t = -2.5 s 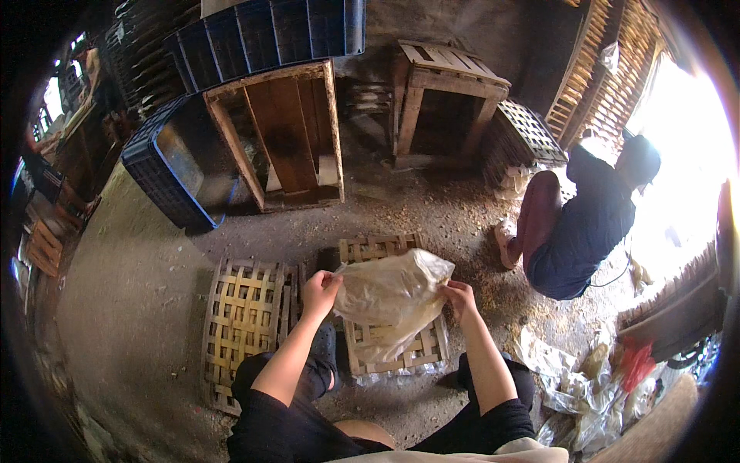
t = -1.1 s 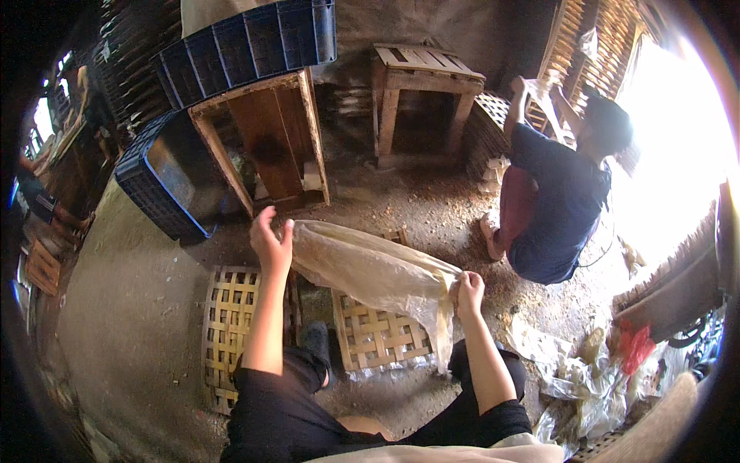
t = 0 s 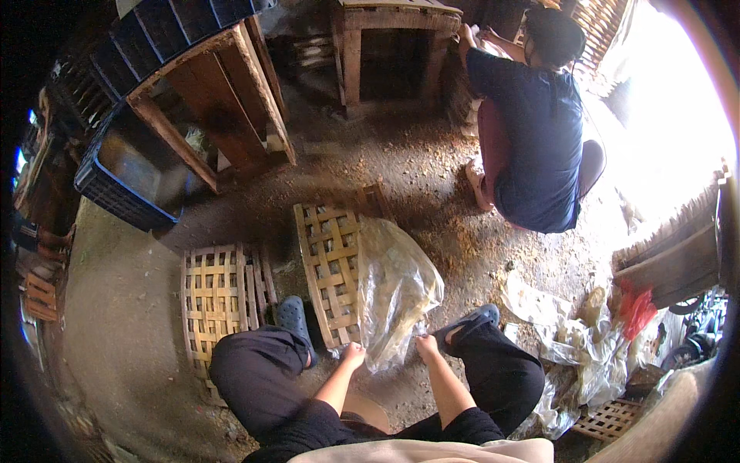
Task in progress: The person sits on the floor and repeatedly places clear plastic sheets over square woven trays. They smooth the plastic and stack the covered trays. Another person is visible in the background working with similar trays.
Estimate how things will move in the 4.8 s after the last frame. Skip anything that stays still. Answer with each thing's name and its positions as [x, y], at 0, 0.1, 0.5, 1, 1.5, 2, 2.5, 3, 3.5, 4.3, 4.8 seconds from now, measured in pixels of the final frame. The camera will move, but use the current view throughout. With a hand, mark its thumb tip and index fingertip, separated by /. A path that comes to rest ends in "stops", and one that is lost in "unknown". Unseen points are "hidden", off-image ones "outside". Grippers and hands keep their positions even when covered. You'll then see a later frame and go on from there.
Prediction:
clear plastic sheet: [393, 289] [397, 293] [389, 290] [392, 285] [383, 293] [376, 294] [362, 282] [369, 248] [361, 240] [379, 361] [383, 373]
left hand: [362, 350]/[359, 351] [361, 345]/[357, 345] [361, 358]/[352, 357] [366, 347]/[363, 351] [344, 334]/[346, 339] [327, 316]/[329, 321] [305, 286]/[311, 292] [259, 234]/[256, 228] [237, 231]/[241, 217] [280, 404]/[282, 404] [275, 389]/[280, 390]
right hand: [414, 338]/[415, 345] [406, 342]/[408, 347] [396, 348]/[396, 350] [390, 343]/[388, 347] [412, 343]/[412, 345] [438, 330]/[435, 334] [433, 298]/[428, 296] [479, 238]/[476, 228] [497, 202]/[495, 193] [503, 372]/[494, 365] [506, 350]/[495, 341]

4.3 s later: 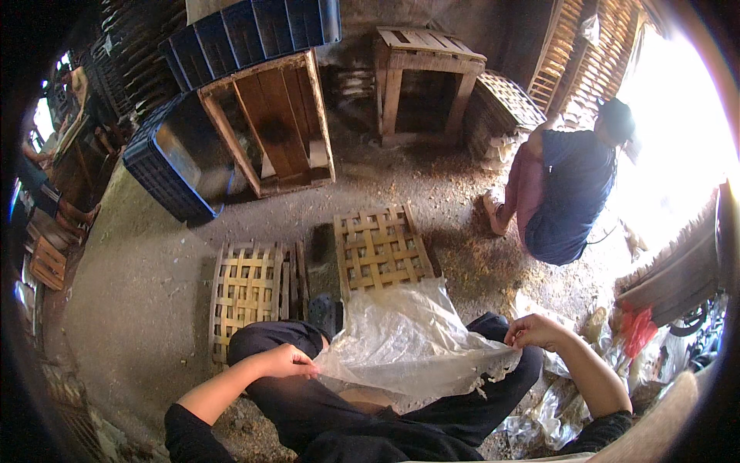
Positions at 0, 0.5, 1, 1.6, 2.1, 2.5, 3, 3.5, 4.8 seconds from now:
clear plastic sheet: [407, 341] [409, 351] [398, 310] [387, 286] [382, 278] [381, 276] [380, 272] [388, 270] [388, 270]
left hand: [315, 371]/[314, 374] [314, 354]/[316, 358] [329, 264]/[330, 271] [328, 238]/[331, 240] [332, 251]/[325, 242] [334, 275]/[330, 279] [280, 260]/[271, 260] [248, 348]/[248, 352] [262, 386]/[265, 387]
right hand: [516, 348]/[508, 343] [518, 328]/[508, 321] [464, 238]/[461, 232] [426, 213]/[427, 210] [414, 232]/[419, 219] [430, 268]/[433, 269] [432, 285]/[442, 277] [419, 366]/[422, 364] [422, 359]/[427, 356]

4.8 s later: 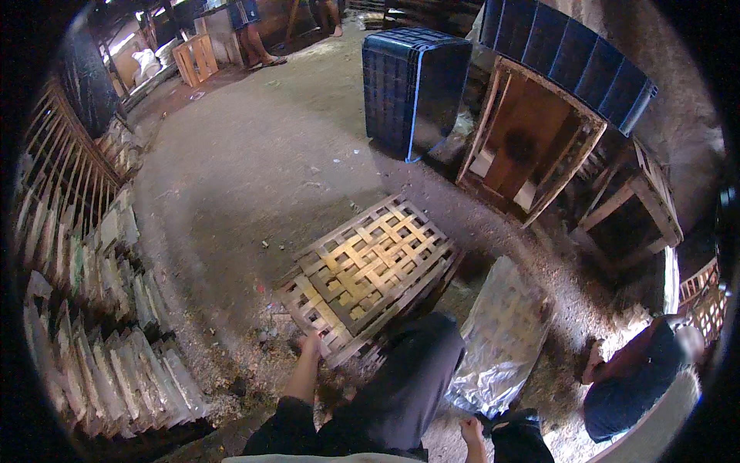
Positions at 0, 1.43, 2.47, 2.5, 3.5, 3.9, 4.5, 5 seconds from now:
woven bamboo tray: [370, 269] [384, 248] [537, 294] [541, 301] [501, 336] [494, 329] [492, 339] [492, 339]
left hand: [316, 332]/[315, 333] [378, 301]/[375, 298] [488, 359]/[486, 357] [489, 360]/[485, 357] [492, 384]/[488, 375] [490, 384]/[487, 375] [502, 387]/[496, 390] [483, 353]/[480, 353]
right hand: [459, 423]/[463, 424] [470, 405]/[469, 406] [542, 363]/[549, 345] [543, 367]/[550, 349] [511, 395]/[515, 381] [503, 389]/[505, 381] [572, 438]/[571, 441] outside

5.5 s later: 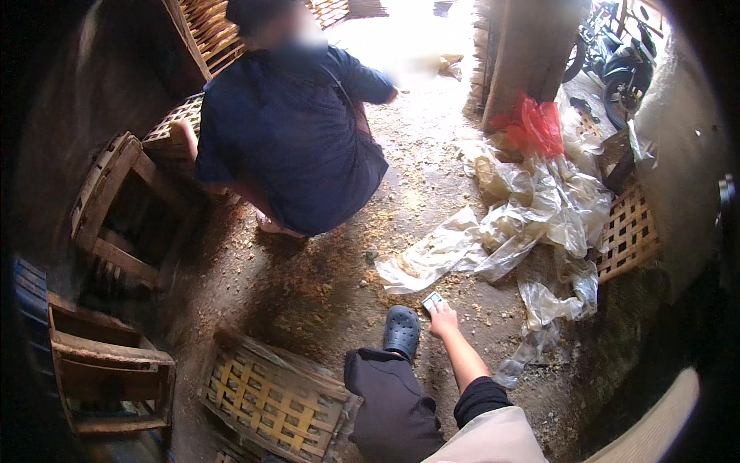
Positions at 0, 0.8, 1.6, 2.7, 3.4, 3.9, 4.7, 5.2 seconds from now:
clear plastic sheet: [430, 255] [480, 254] [479, 254] [219, 417] [223, 447] [195, 446] [197, 442] [218, 442]
left hand: outside [282, 455]/[282, 451] outside [238, 456]/[230, 454] outside/[202, 462] outside/[161, 450] [184, 432]/[178, 412] [171, 437]/[161, 414]
right hand: [435, 326]/[435, 310] [500, 281]/[507, 258] [482, 235]/[462, 193] [238, 446]/[229, 440] [208, 452]/[207, 445] [164, 459]/[155, 449] outside/[163, 456] outside

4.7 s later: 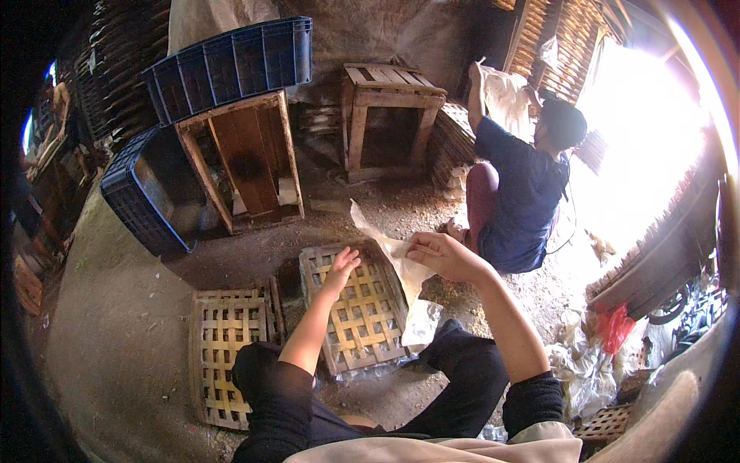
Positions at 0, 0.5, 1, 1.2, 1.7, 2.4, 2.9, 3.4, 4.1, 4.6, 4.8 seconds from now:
clear plastic sheet: [407, 272] [396, 286] [365, 275] [352, 267] [343, 256] [341, 316] [370, 369] [374, 341] [356, 307] stops
left hand: [360, 258]/[350, 245] [349, 249]/[342, 232] [312, 252]/[314, 255] [295, 250]/[294, 252] [278, 233]/[271, 232] [297, 358]/[294, 347] [317, 396]/[308, 388] [319, 340]/[306, 339] [313, 292]/[309, 295] [316, 290]/[311, 293] [319, 298]/[313, 300]
right hand: [412, 257]/[410, 253] [402, 264]/[396, 265] [418, 254]/[417, 251] [416, 259]/[416, 254] [422, 255]/[421, 248] [446, 340]/[441, 336] [459, 366]/[454, 363] [442, 301]/[445, 302] [387, 256]/[387, 259] [385, 263]/[387, 257] [393, 277]/[399, 268]

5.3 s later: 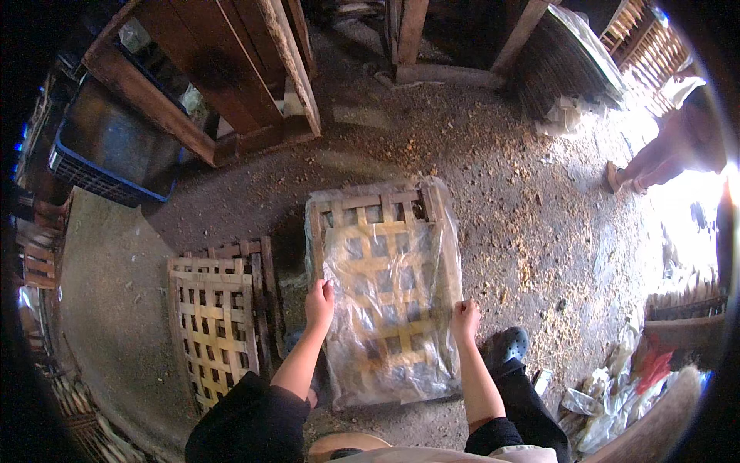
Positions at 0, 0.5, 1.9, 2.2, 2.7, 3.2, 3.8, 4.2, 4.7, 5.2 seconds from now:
woven bamboo tray: [214, 331] [214, 331] [214, 331] [214, 331] [215, 347] [215, 352] [195, 378] [124, 372] [236, 314] [385, 342]
left hand: [332, 283]/[328, 285] [325, 279]/[322, 282] [202, 312]/[197, 314] [252, 380]/[245, 382] [252, 391]/[249, 392] [238, 402]/[249, 401] [211, 425]/[221, 420] [140, 397]/[140, 391] outside/[324, 451] [354, 440]/[352, 434]
right hand: [461, 304]/[464, 309] [463, 301]/[464, 305] [409, 367]/[415, 361] [437, 398]/[446, 387] [463, 428]/[467, 422] [466, 429]/[470, 423] [435, 424]/[439, 417] [337, 411]/[331, 400] [433, 348]/[414, 366] [492, 339]/[486, 337]

